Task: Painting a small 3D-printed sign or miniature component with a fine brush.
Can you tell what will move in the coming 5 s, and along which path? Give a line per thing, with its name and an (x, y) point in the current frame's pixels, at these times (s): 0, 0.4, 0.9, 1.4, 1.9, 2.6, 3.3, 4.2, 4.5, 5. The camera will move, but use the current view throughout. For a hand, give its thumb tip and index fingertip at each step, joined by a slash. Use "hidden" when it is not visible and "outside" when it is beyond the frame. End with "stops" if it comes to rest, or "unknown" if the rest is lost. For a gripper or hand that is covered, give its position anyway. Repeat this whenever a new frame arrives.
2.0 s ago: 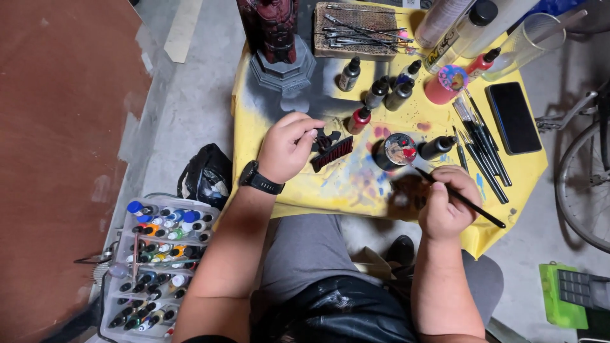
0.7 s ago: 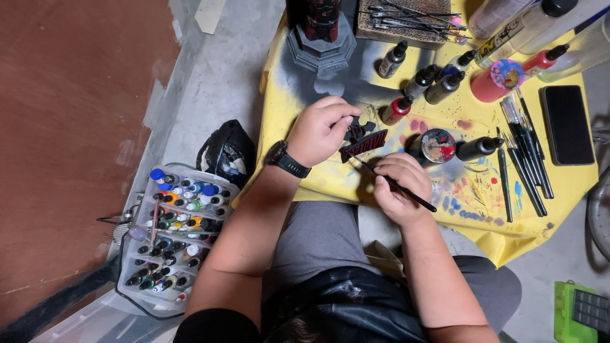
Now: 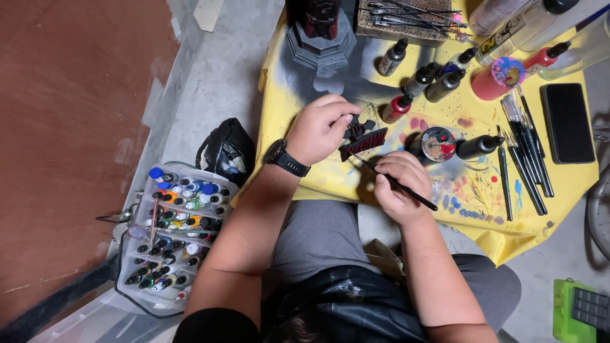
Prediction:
fine black paintbrush: (395, 183) (400, 182) (399, 183) (399, 184) (494, 203) (497, 192) (397, 183) stops
right hand: (379, 171)/(378, 169) (382, 170)/(381, 168) (381, 171)/(380, 170) (381, 171)/(381, 172) (480, 182)/(479, 181) (482, 178)/(481, 176) (379, 173)/(379, 171) stops

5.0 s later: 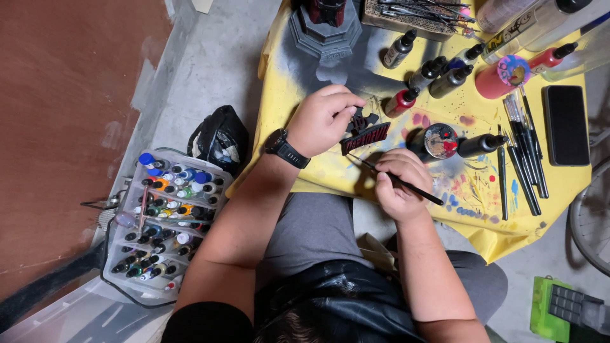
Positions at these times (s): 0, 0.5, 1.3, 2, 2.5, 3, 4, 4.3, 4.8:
black miniature sign with red lettering: (364, 133) (364, 133) (364, 133) (364, 134) (363, 133) (365, 133) (352, 84) (335, 49) (332, 39)
fine black paintbrush: (396, 180) (402, 177) (400, 176) (400, 179) (401, 177) (420, 188) (442, 192) stops
left hand: (349, 106)/(363, 104) (350, 105)/(363, 104) (350, 106)/(362, 105) (349, 106)/(363, 105) (350, 107)/(363, 104) (352, 105)/(364, 101) (336, 54)/(351, 47) (327, 13)/(339, 11) (325, 2)/(339, 2)
right hand: (379, 168)/(379, 168) (384, 163)/(383, 161) (383, 164)/(382, 161) (383, 167)/(382, 166) (385, 165)/(384, 163) (409, 181)/(405, 175) (430, 182)/(428, 179) stops

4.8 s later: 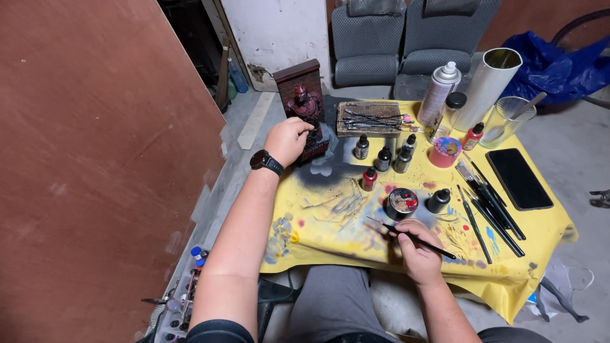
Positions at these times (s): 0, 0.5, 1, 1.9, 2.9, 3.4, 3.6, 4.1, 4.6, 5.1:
black miniature sign with red lettering: (313, 149) (314, 151) (314, 153) (338, 198) stops
fine black paintbrush: (412, 237) (411, 237) (412, 238) (368, 227) (362, 226) (362, 226) (362, 226) (361, 228) (367, 225) (371, 225)
left hand: (303, 131)/(313, 129) (306, 135)/(311, 133) (304, 137)/(310, 134) (328, 183)/(334, 177) stops
right hand: (401, 232)/(397, 230) (399, 232)/(398, 230) (400, 232)/(398, 230) (354, 219)/(355, 220) (348, 219)/(349, 219) (349, 220)/(349, 219) (349, 220)/(350, 220) (347, 223)/(348, 224) (354, 218)/(354, 218) (358, 218)/(358, 217)

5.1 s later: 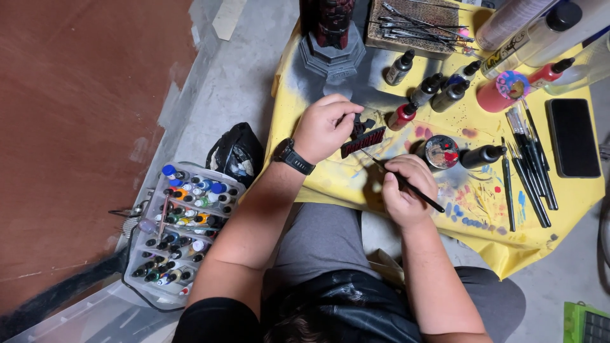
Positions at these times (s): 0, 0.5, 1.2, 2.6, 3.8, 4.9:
fine black paintbrush: (403, 181) (399, 186) (436, 194) (383, 188) stops
right hand: (388, 169)/(387, 168) (385, 174)/(384, 173) (428, 187)/(426, 186) (367, 174)/(365, 172) stops

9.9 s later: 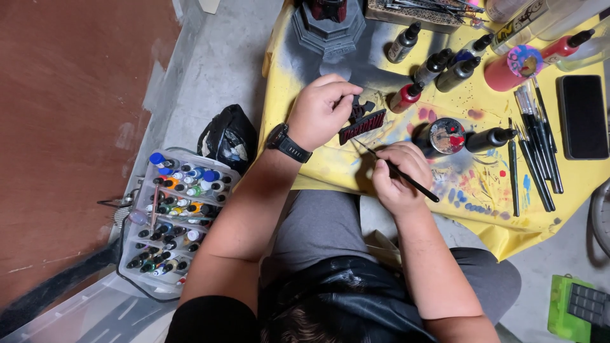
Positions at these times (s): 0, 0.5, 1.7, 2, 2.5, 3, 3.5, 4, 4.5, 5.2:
fine black paintbrush: (396, 170) (398, 171) (402, 169) (400, 169) (400, 169) (404, 168) (403, 168) (405, 166) (406, 166) (414, 170)
right hand: (378, 155)/(378, 154) (381, 154)/(381, 153) (385, 153)/(385, 152) (383, 152)/(383, 152) (382, 153)/(381, 153) (388, 152)/(388, 152) (389, 152)/(388, 153) (389, 150)/(389, 149) (390, 150)/(388, 149) (397, 155)/(397, 154)

